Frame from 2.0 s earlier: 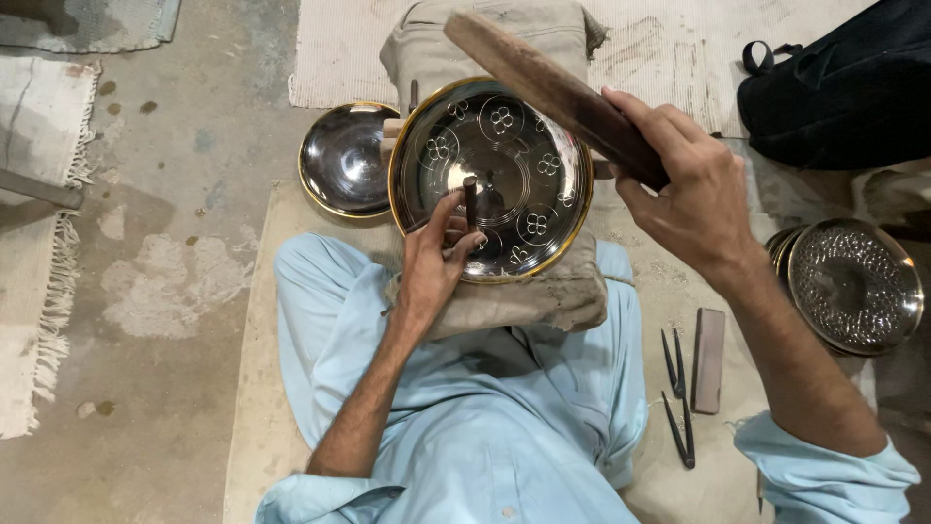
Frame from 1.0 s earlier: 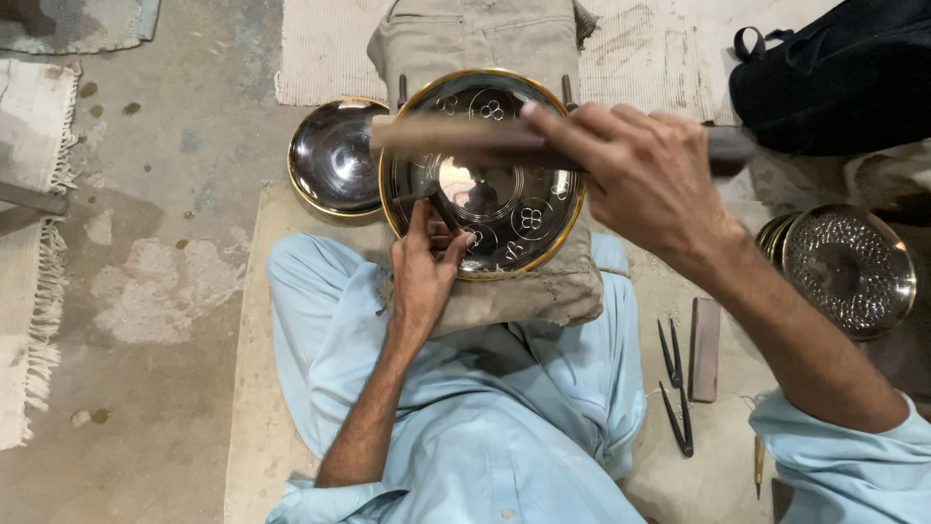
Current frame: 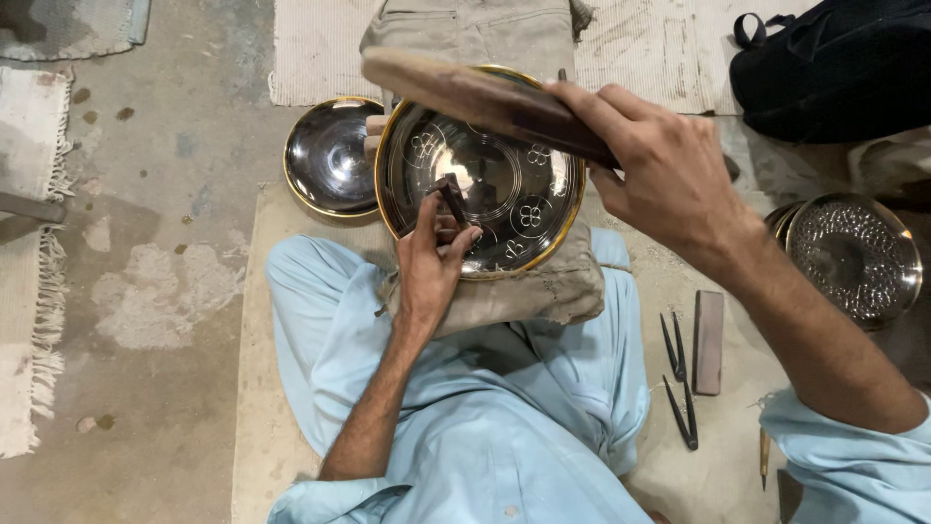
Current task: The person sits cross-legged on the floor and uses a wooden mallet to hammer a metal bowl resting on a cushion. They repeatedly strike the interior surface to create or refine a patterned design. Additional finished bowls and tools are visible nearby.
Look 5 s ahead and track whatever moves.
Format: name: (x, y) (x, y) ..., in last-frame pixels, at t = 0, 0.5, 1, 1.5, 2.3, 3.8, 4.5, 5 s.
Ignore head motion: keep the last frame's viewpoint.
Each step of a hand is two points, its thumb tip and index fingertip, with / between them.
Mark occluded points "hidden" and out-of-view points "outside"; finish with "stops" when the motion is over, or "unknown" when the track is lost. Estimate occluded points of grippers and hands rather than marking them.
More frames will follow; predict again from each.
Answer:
wooden mallet stick: (541, 116) (543, 115) (608, 161) (603, 191) (648, 277) (669, 256) (641, 297) (632, 348)
small dark metal chisel: (455, 204) (461, 202) (469, 201) (490, 204) (518, 235) (528, 215) (546, 245) (543, 261)
left hand: (477, 228)/(451, 190) (480, 231)/(457, 194) (480, 233)/(461, 189) (487, 239)/(486, 190) (498, 255)/(534, 224) (510, 244)/(535, 201) (517, 257)/(555, 232) (510, 244)/(559, 247)
right hand: (601, 153)/(548, 103) (606, 160)/(571, 96) (630, 177)/(590, 131) (647, 224)/(625, 164) (630, 294)/(652, 262) (611, 273)/(629, 264) (590, 336)/(612, 323) (580, 357)/(600, 347)

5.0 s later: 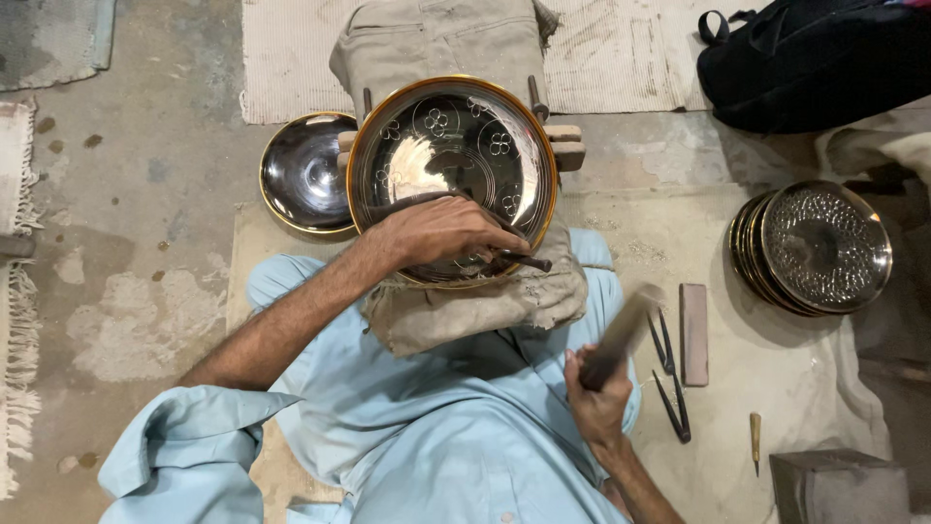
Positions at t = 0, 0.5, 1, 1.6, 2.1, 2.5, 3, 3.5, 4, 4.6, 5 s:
wooden mallet stick: (617, 342) (591, 327) (579, 283) (589, 210) (579, 160) (568, 153) (565, 149) (567, 165) (626, 222) (602, 249) (650, 270)
small dark metal chisel: (522, 259) (518, 258) (508, 231) (481, 212) (463, 203) (438, 202) (426, 209) (478, 204) (498, 210) (506, 222) (517, 243)
left hand: (489, 244)/(537, 244) (477, 244)/(527, 243) (482, 247)/(515, 219) (472, 234)/(482, 192) (459, 231)/(456, 189) (454, 230)/(432, 191) (453, 230)/(426, 196) (474, 236)/(482, 186) (483, 240)/(499, 194) (477, 249)/(513, 207) (485, 255)/(521, 230)
right hand: (566, 354)/(586, 343) (569, 351)/(588, 340) (585, 326)/(609, 303) (626, 255)/(617, 193) (611, 203)/(600, 139) (602, 172)/(557, 123) (577, 153)/(509, 114) (612, 210)/(604, 150) (619, 256)/(622, 222) (623, 279)/(623, 249) (610, 294)/(626, 272)

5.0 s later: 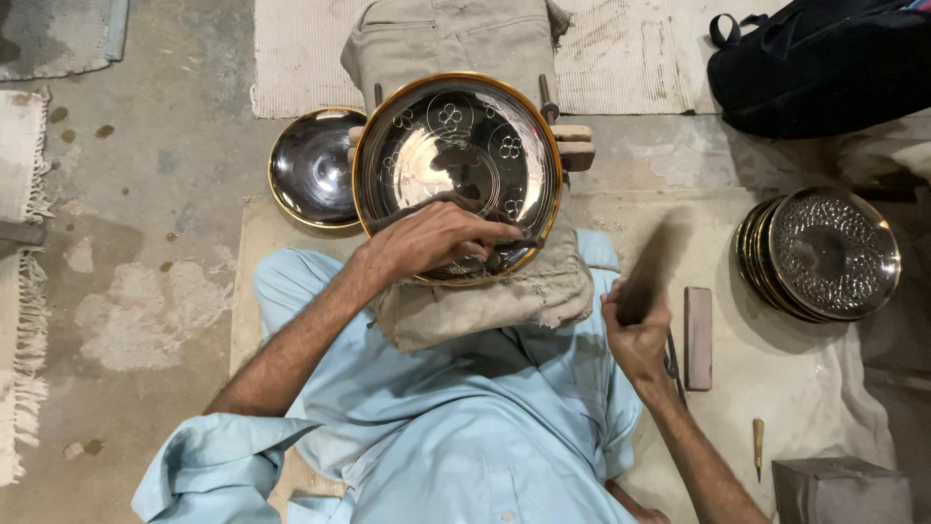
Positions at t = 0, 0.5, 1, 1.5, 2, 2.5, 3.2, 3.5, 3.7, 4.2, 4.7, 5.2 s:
wooden mallet stick: (650, 271) (643, 293) (632, 272) (587, 287) (591, 258) (590, 237) (556, 138) (541, 129) (580, 152) (593, 165) (572, 130) (593, 148)
small dark metal chisel: (516, 243) (507, 213) (524, 241) (518, 251) (512, 226) (495, 215) (452, 200) (446, 198) (447, 197) (455, 204) (464, 200) (474, 203)
left hand: (485, 254)/(521, 230) (490, 239)/(513, 198) (491, 248)/(533, 232) (480, 248)/(533, 240) (482, 244)/(517, 213) (470, 243)/(494, 201) (464, 227)/(442, 182) (464, 227)/(436, 181) (465, 227)/(438, 179) (468, 231)/(451, 186) (470, 233)/(455, 185) (473, 235)/(468, 188)
right hand: (610, 294)/(627, 273) (601, 319)/(619, 312) (598, 310)/(622, 304) (600, 317)/(613, 302) (610, 299)/(623, 280) (623, 288)/(625, 245) (608, 191)/(589, 120) (611, 170)/(579, 118) (607, 169)/(561, 121) (614, 182)/(569, 135) (616, 191)/(590, 129) (624, 217)/(604, 157)

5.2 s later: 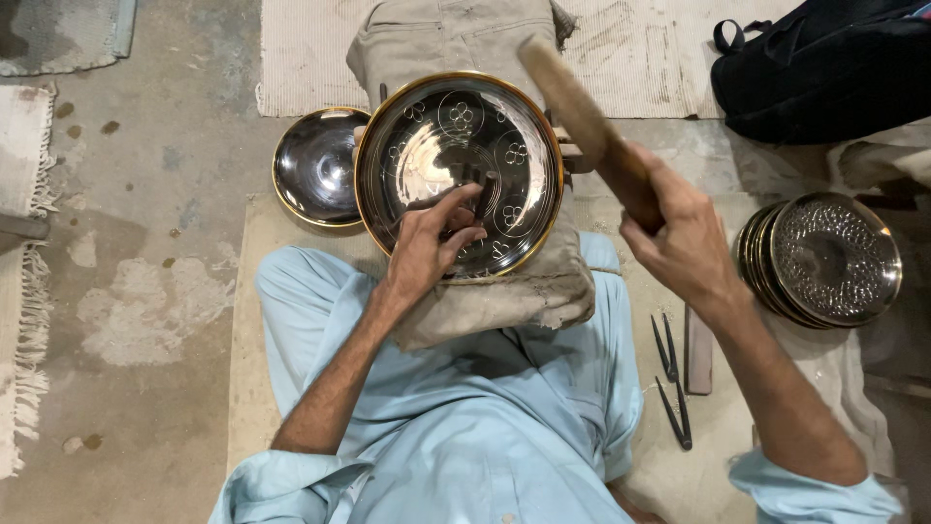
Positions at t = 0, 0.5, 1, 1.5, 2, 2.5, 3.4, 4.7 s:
wooden mallet stick: (604, 148) (649, 203) (657, 273) (634, 245) (563, 152) (668, 151) (637, 213) (617, 175)
small dark metal chisel: (483, 201) (502, 213) (520, 236) (493, 211) (406, 193) (456, 207) (494, 226) (483, 214)
left hand: (481, 233)/(478, 186) (487, 243)/(508, 200) (490, 252)/(526, 223) (482, 229)/(510, 197) (419, 224)/(397, 175) (466, 243)/(450, 188) (482, 255)/(507, 210) (476, 244)/(481, 198)
right hand: (632, 217)/(615, 157) (632, 259)/(638, 200) (617, 296)/(639, 263) (617, 282)/(634, 262) (555, 219)/(570, 183) (581, 217)/(604, 190) (635, 272)/(650, 216) (617, 240)/(617, 176)

